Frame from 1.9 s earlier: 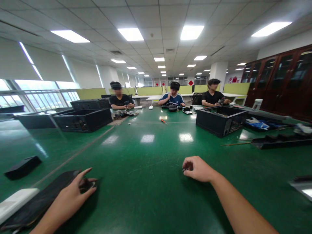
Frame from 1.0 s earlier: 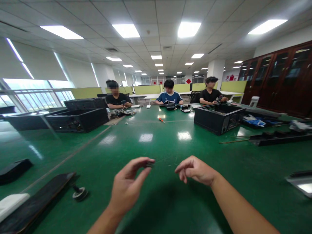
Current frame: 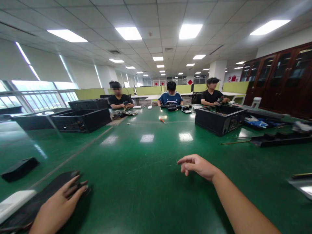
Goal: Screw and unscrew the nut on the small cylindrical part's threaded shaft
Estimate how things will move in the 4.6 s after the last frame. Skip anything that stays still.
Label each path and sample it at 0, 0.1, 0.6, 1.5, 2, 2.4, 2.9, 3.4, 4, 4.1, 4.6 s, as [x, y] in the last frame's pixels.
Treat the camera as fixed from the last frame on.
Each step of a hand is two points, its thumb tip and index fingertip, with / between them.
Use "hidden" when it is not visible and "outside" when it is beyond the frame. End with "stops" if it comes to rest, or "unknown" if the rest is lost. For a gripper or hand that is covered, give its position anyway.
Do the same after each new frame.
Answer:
cylindrical metal part with threaded shaft: [84, 189] [83, 189] [129, 158] [159, 177] [160, 178] [160, 177] [161, 176] [160, 176] stops
small dark metal nut: hidden hidden hidden [169, 178] [169, 178] [170, 178] [172, 176] [174, 175] [175, 174] [176, 174] [178, 173]
left hand: [84, 184]/[83, 180] [85, 187]/[84, 185] [133, 163]/[130, 152] [162, 182]/[165, 175] [163, 183]/[166, 177] [163, 182]/[166, 176] [163, 182]/[165, 175] [161, 181]/[165, 174] stops
right hand: [182, 168]/[177, 165] [182, 168]/[177, 164] [178, 166]/[176, 157] [169, 186]/[166, 176] [170, 182]/[167, 179] [170, 181]/[168, 179] [172, 181]/[169, 178] [172, 179]/[171, 178] [175, 179]/[173, 177] stops

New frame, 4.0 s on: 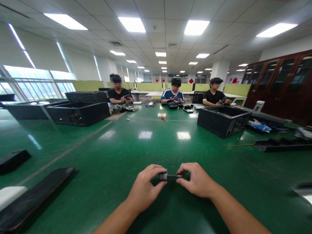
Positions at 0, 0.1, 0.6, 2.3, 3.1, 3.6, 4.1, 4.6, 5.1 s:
cylindrical metal part with threaded shaft: [164, 177] [164, 177] [164, 176] hidden hidden [101, 179] [99, 177] [152, 166] [163, 179]
small dark metal nut: [180, 176] [180, 176] [183, 175] hidden hidden hidden hidden hidden [172, 178]
right hand: [179, 181]/[178, 179] [180, 181]/[178, 179] [181, 180]/[180, 179] [185, 174]/[187, 178] [182, 172]/[177, 171] [182, 180]/[176, 175] [182, 180]/[176, 170] [183, 173]/[180, 158] [175, 189]/[170, 174]

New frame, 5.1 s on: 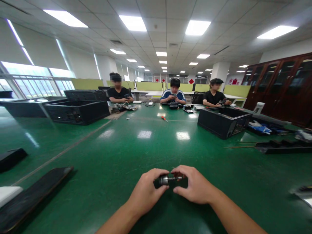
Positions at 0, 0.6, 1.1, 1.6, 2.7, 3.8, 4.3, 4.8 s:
cylindrical metal part with threaded shaft: [164, 180] [166, 184] [165, 182] [166, 181] [165, 179] [164, 178] [161, 171] [105, 172]
small dark metal nut: [173, 179] [174, 185] [173, 182] [176, 180] [179, 178] [184, 174] [195, 167] [193, 166]
left hand: [165, 187]/[170, 175] [167, 191]/[172, 176] [166, 188]/[171, 178] [167, 186]/[170, 177] [165, 184]/[169, 175] [164, 183]/[167, 174] [163, 174]/[164, 168] [109, 173]/[110, 166]
right hand: [176, 191]/[171, 175] [174, 178]/[179, 192] [174, 182]/[173, 185] [176, 184]/[174, 183] [179, 181]/[178, 182] [184, 179]/[181, 178] [192, 169]/[191, 169] [190, 170]/[189, 168]

